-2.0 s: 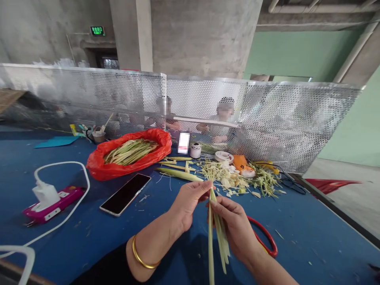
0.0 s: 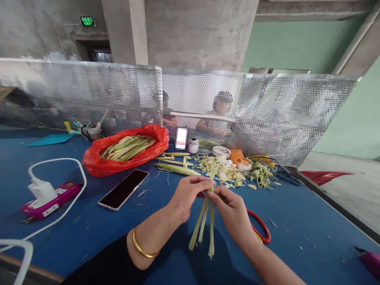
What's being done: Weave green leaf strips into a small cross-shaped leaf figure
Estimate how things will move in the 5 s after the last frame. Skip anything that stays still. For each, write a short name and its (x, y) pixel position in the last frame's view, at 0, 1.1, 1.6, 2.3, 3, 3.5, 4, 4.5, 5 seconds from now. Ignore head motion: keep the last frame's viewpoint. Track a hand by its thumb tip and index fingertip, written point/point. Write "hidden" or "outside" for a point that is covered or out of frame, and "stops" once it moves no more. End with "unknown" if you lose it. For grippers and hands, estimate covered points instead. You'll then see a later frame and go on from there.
bunch of green leaf strips: (207, 207) (218, 207) (217, 212) (208, 204) (211, 209) (200, 205) (209, 203) (214, 214) (201, 199)
left hand: (215, 180)/(212, 184) (219, 183)/(218, 185) (207, 173)/(206, 175) (213, 191)/(214, 195) (215, 190)/(221, 205) (204, 186)/(208, 187) (207, 182)/(219, 199) (226, 202)/(227, 212) (204, 180)/(210, 183)
right hand: (208, 191)/(211, 201) (220, 186)/(220, 191) (209, 191)/(210, 196) (209, 196)/(208, 191) (217, 187)/(219, 197) (211, 206)/(201, 202) (226, 178)/(223, 184) (218, 187)/(213, 181) (201, 203)/(207, 218)

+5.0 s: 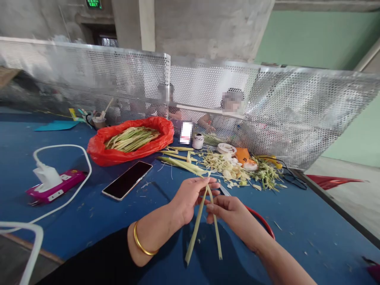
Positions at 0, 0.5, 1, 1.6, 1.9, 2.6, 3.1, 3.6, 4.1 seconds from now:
bunch of green leaf strips: (206, 196) (206, 198) (200, 197) (225, 218) (216, 200) (202, 186) (212, 192) (214, 193) (206, 184)
left hand: (211, 177)/(216, 180) (205, 177)/(211, 178) (209, 179)/(216, 183) (233, 213)/(238, 224) (222, 193)/(228, 198) (206, 173)/(212, 174) (214, 183)/(220, 186) (215, 181)/(222, 184) (203, 171)/(209, 172)
right hand: (207, 200)/(212, 216) (220, 191)/(218, 189) (210, 213)/(197, 207) (218, 194)/(217, 200) (226, 194)/(224, 194) (217, 209)/(202, 200) (226, 198)/(218, 199) (219, 186)/(218, 193) (224, 189)/(217, 185)

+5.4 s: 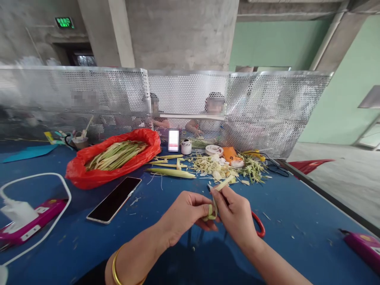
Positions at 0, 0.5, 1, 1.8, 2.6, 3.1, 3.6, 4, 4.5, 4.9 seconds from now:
bunch of green leaf strips: (212, 208) (202, 191) (197, 181) (186, 187) (187, 177) (186, 177) (187, 178) stops
left hand: (218, 207)/(221, 214) (206, 185)/(208, 188) (198, 185)/(201, 181) (188, 172)/(186, 172) (192, 175)/(188, 175) (193, 176)/(188, 175) (194, 176)/(190, 177) (196, 177)/(191, 178) (195, 182)/(192, 178) (194, 188)/(194, 188)
right hand: (214, 191)/(217, 203) (204, 172)/(212, 184) (198, 169)/(202, 179) (192, 182)/(187, 182) (200, 174)/(202, 184) (198, 176)/(199, 185) (194, 175)/(192, 180) (196, 176)/(193, 179) (197, 176)/(192, 172) (191, 178)/(191, 180)

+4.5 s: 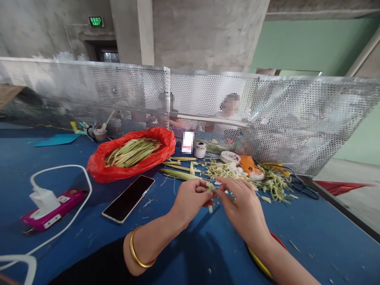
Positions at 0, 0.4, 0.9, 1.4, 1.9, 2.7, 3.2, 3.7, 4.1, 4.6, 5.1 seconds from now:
bunch of green leaf strips: (210, 189) (210, 189) (226, 212) (233, 228) (228, 225) (220, 217) (224, 213) (211, 201) (211, 200) (212, 194) (210, 195)
left hand: (218, 195)/(214, 189) (215, 201)/(215, 200) (225, 219)/(231, 217) (235, 241)/(237, 243) (239, 216)/(240, 222) (231, 207)/(230, 213) (230, 205)/(227, 211) (218, 192)/(218, 193) (216, 188)/(214, 191) (219, 196)/(217, 191) (219, 194)/(215, 192)
right hand: (220, 188)/(214, 182) (213, 189)/(212, 191) (217, 186)/(220, 193) (240, 169)/(241, 174) (235, 171)/(239, 174) (227, 191)/(221, 192) (234, 185)/(232, 188) (211, 211)/(215, 222) (211, 214)/(218, 227) (222, 199)/(224, 208) (215, 209)/(219, 225)

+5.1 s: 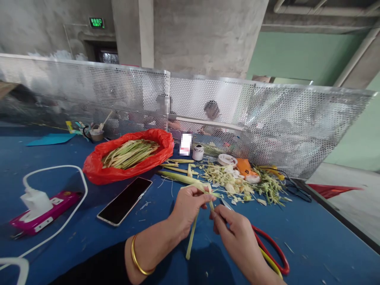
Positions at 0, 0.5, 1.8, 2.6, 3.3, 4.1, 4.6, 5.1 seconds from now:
bunch of green leaf strips: (208, 196) (224, 212) (225, 222) (210, 194) (212, 199) (215, 197) (221, 200) (213, 204)
left hand: (217, 196)/(213, 194) (235, 216)/(230, 214) (235, 230)/(240, 240) (216, 191)/(220, 189) (219, 195)/(221, 191) (221, 197)/(217, 199) (225, 199)/(223, 209) (229, 201)/(221, 212)
right hand: (213, 210)/(217, 227) (225, 198)/(226, 205) (219, 204)/(225, 214) (210, 213)/(211, 220) (212, 216)/(212, 226) (223, 204)/(226, 216) stops

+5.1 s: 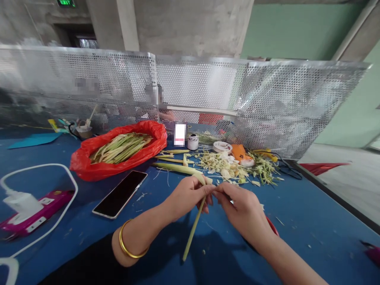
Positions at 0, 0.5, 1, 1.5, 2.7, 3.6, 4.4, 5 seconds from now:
bunch of green leaf strips: (206, 190) (204, 193) (206, 193) (210, 193) (214, 198) (208, 193) (220, 205) (215, 204)
left hand: (221, 185)/(213, 197) (218, 189)/(211, 195) (219, 192)/(215, 199) (221, 191)/(217, 202) (219, 189)/(218, 198) (212, 186)/(213, 190) (228, 217)/(228, 217) (225, 213)/(221, 209)
right hand: (218, 191)/(217, 202) (221, 188)/(221, 198) (224, 188)/(220, 195) (214, 184)/(215, 196) (223, 187)/(219, 194) (210, 197)/(212, 208) (219, 187)/(223, 194) (220, 196)/(222, 201)

